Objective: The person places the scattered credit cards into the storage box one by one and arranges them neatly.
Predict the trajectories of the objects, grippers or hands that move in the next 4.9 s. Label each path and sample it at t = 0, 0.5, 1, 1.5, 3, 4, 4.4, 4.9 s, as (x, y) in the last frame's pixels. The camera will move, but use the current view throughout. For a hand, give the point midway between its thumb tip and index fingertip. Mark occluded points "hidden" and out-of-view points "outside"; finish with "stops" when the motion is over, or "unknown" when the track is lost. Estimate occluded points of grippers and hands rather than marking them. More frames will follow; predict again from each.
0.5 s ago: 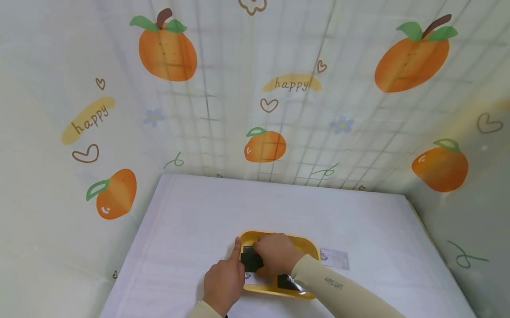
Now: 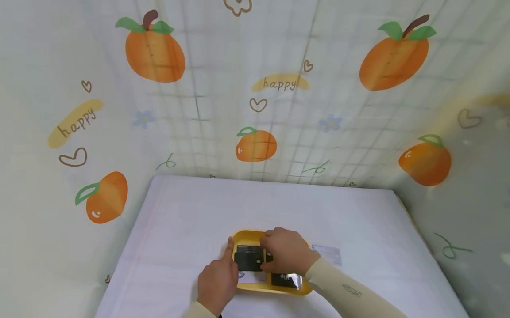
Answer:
pale lilac card: (328, 255) (329, 256) (330, 257) (329, 255) (327, 256) (328, 259) (327, 250) (313, 241)
right hand: (280, 255) (310, 245) (338, 255) (345, 255) (344, 259) (347, 261) (347, 252) (335, 244)

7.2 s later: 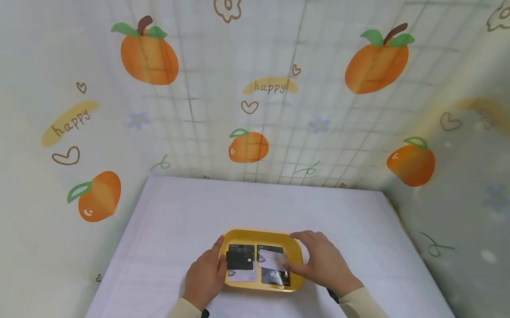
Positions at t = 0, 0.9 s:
left hand: (241, 241) (208, 209)
right hand: (300, 247) (339, 233)

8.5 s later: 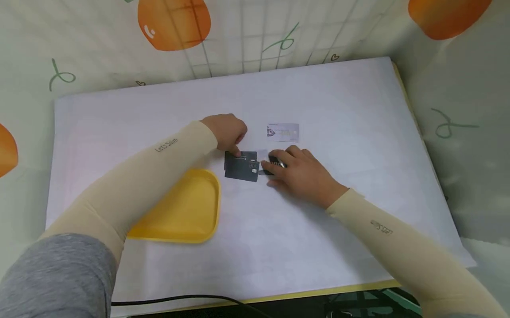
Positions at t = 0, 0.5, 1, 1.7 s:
plain black chip card: (241, 170) (244, 153) (258, 145) (255, 163)
black VIP card: (242, 156) (251, 141) (260, 131) (252, 137)
black VIP card: (275, 164) (274, 169) (274, 180) (284, 158)
pale lilac card: hidden (273, 190) (276, 197) (282, 197)
left hand: (254, 149) (257, 142) (268, 145) (277, 186)
right hand: (285, 173) (295, 187) (292, 196) (301, 172)

